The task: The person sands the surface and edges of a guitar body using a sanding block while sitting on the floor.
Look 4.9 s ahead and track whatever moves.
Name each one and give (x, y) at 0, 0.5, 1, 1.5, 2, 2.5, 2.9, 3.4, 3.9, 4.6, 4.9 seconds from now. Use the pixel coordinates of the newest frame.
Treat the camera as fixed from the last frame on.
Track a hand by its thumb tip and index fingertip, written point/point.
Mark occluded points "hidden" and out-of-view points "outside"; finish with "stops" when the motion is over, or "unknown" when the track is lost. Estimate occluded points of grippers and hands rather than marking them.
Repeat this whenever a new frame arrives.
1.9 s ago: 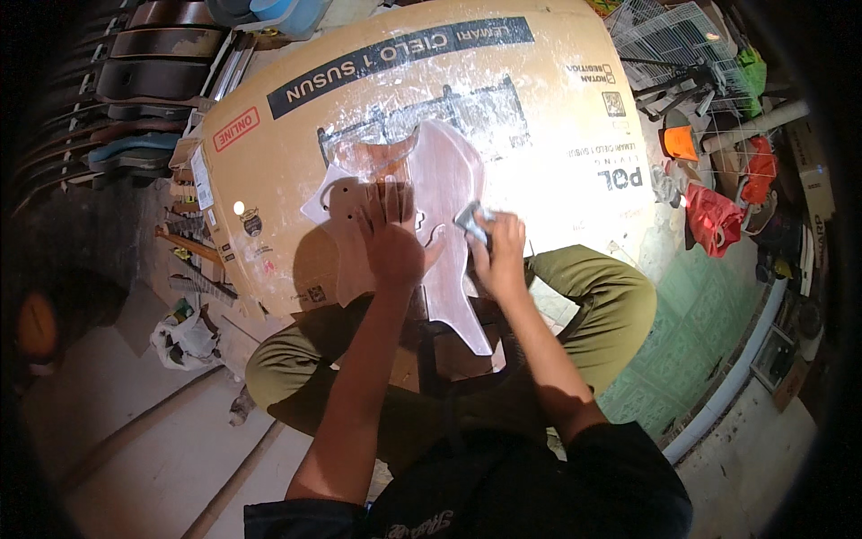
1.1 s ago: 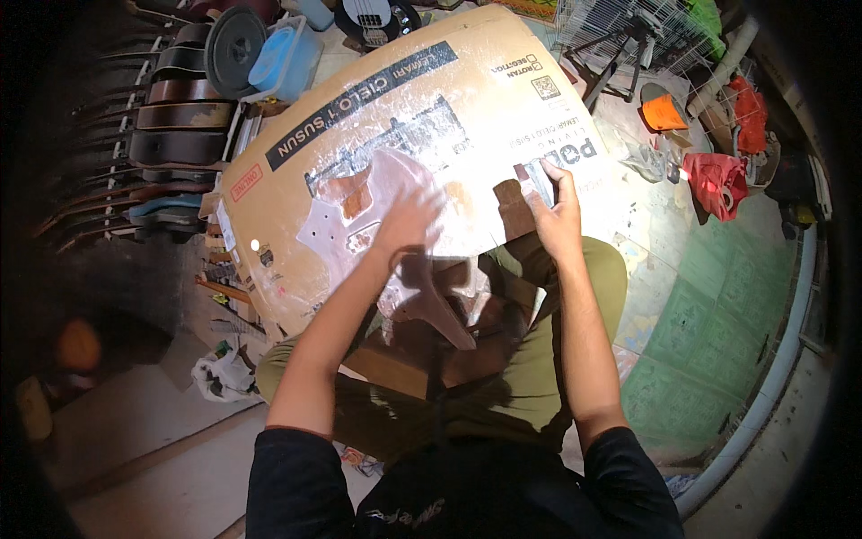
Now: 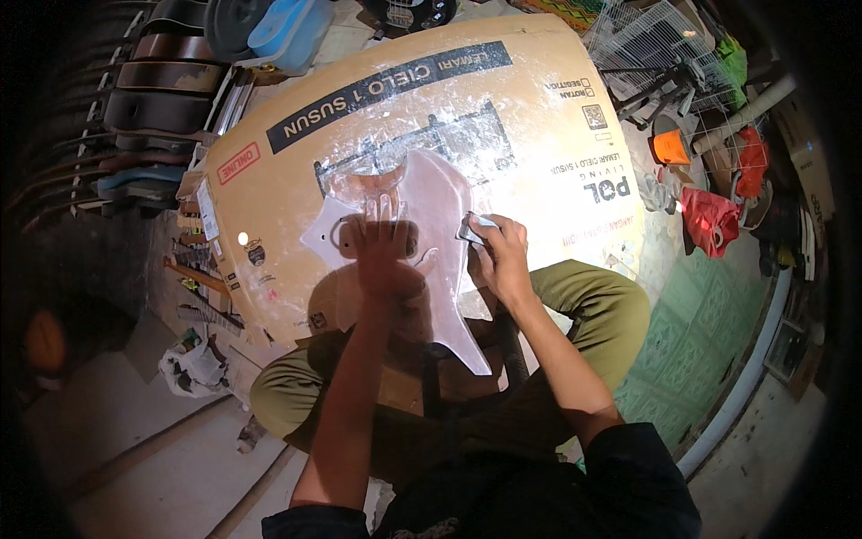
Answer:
gray sanding block: (475, 228) (479, 190) (478, 229) (464, 158) (473, 209) (476, 183) (472, 231) (470, 270) (469, 257) (472, 247) (483, 210)
left hand: (430, 255)/(409, 232) (433, 255)/(408, 230) (433, 254)/(405, 225) (438, 257)/(407, 212) (436, 258)/(407, 215) (440, 258)/(409, 214) (437, 257)/(407, 214) (436, 254)/(405, 209) (437, 254)/(407, 207) (439, 253)/(408, 209) (439, 261)/(409, 217)
right hand: (480, 240)/(471, 219) (485, 220)/(479, 195) (482, 238)/(475, 216) (473, 181)/(464, 154) (479, 215)/(473, 191) (482, 215)/(479, 188) (480, 253)/(476, 228) (473, 282)/(466, 261) (472, 282)/(474, 261) (472, 272)/(479, 253) (480, 240)/(486, 217)

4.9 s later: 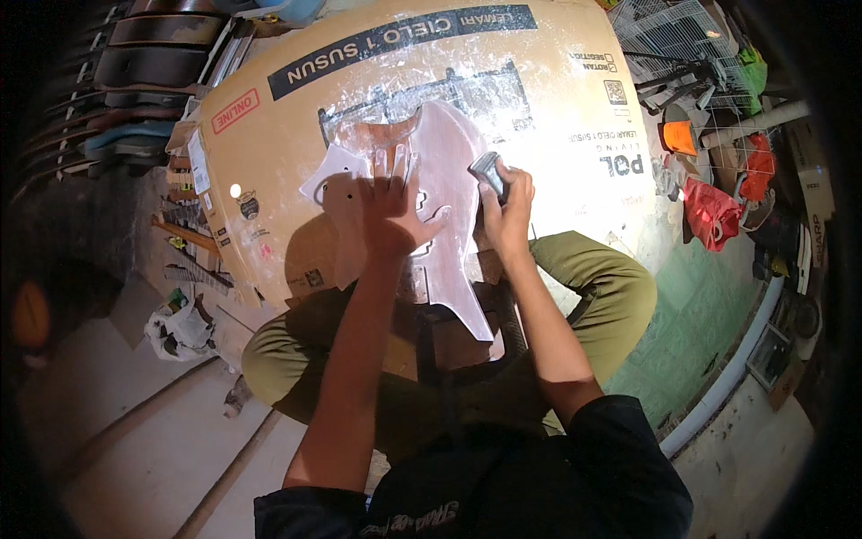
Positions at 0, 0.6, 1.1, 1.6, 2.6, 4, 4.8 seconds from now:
gray sanding block: (489, 172) (477, 166) (477, 154) (466, 264) (568, 184) (556, 186) hidden
left hand: (440, 222)/(409, 176) (439, 217)/(409, 169) (440, 222)/(409, 171) (435, 210)/(408, 163) (450, 220)/(465, 189) (461, 340)/(473, 308) (458, 313)/(468, 275)
right hand: (484, 203)/(491, 180) (484, 179)/(483, 151) (480, 179)/(482, 156) (479, 267)/(479, 243) (559, 191)/(572, 170) (546, 192)/(563, 172) unknown

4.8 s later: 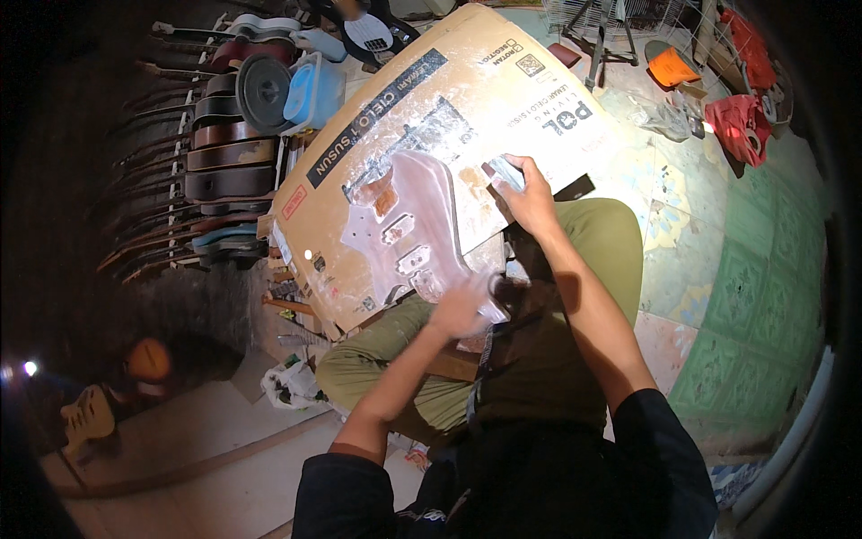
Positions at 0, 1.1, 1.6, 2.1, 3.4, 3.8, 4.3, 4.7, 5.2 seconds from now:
gray sanding block: hidden (509, 178) (465, 258) (456, 209) (458, 219) (410, 168) (414, 162) (423, 154) (433, 160)
left hand: (490, 311)/(490, 275) (390, 251)/(367, 250) (404, 239)/(370, 245) (411, 233)/(370, 234) stops

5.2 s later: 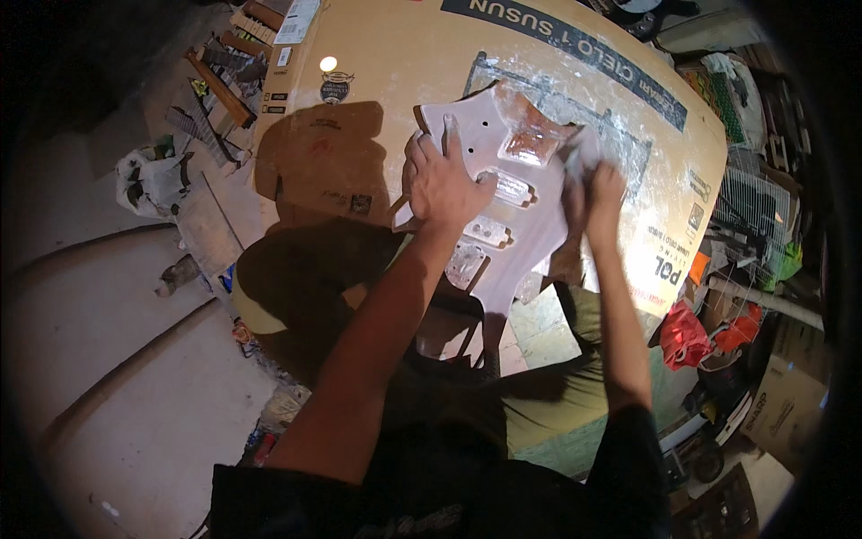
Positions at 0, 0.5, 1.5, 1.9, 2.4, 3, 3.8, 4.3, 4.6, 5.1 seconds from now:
gray sanding block: (582, 159) (563, 164) (585, 134) (489, 322) (487, 307) (629, 238) (603, 279) (602, 270) stops
left hand: (485, 179)/(443, 125) (486, 180)/(442, 125) (488, 177)/(448, 126) (487, 177)/(444, 123) (481, 176)/(439, 124) (493, 178)/(471, 120) (487, 326)/(504, 295) (461, 316)/(468, 292) (468, 320)/(489, 293) (447, 239)/(436, 193)
right hand: (569, 185)/(578, 176) (553, 190)/(562, 175) (584, 150)/(594, 143) (491, 318)/(493, 294) (492, 306)/(495, 281) (618, 239)/(635, 226) (597, 280)/(612, 273) (596, 272)/(612, 266) stops

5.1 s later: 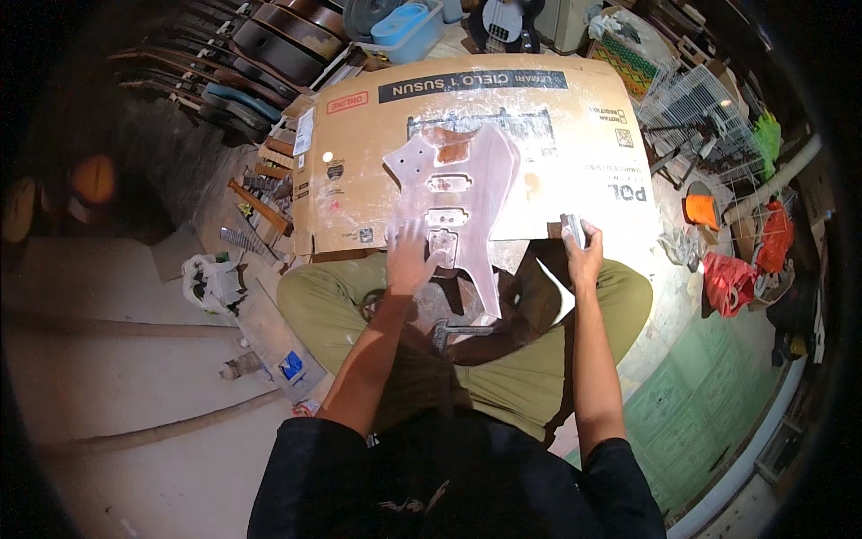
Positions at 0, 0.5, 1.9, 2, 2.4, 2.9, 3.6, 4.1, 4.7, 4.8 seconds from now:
gray sanding block: (574, 230) (578, 233) (554, 222) (550, 219) (537, 211) (547, 210) (532, 213) (538, 219) (535, 212) (540, 210)
left hand: (440, 253)/(420, 220) (401, 226)/(389, 224) (488, 271)/(477, 231) (489, 264)/(480, 223) (493, 161)/(488, 136) (497, 225)/(506, 199) (486, 299)/(490, 271) (469, 230)/(447, 199) (420, 174)/(388, 163) (433, 172)/(400, 158)
right hand: (566, 232)/(582, 224) (570, 234)/(585, 227) (546, 226)/(560, 216) (542, 222)/(555, 213) (527, 217)/(542, 206) (536, 215)/(548, 203) (522, 216)/(535, 206) (527, 221)/(541, 211) (525, 214)/(538, 204) (529, 213)/(542, 202)

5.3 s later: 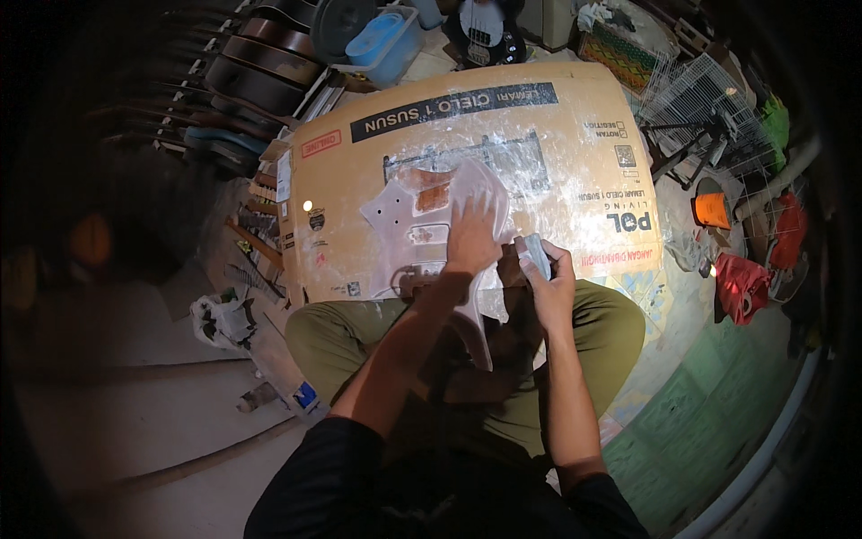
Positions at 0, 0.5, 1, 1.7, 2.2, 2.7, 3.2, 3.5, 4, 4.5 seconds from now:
gray sanding block: (535, 255) (549, 257) (572, 272) (565, 287) stops
left hand: (508, 235)/(488, 199) (520, 351)/(512, 316) (515, 352)/(515, 327) (509, 341)/(500, 310) (509, 343)/(501, 310) (489, 296)/(463, 263) (476, 278)/(447, 245) (451, 266)/(412, 241) (461, 275)/(425, 244) (441, 286)/(394, 261)
right hand: (523, 262)/(538, 244) (540, 258)/(556, 247) (562, 277)/(578, 263) (555, 292)/(568, 278) (555, 292)/(568, 278) (552, 290)/(565, 277) (550, 291)/(564, 277) (550, 289)/(564, 275) (553, 288)/(566, 276) (555, 284)/(568, 272)

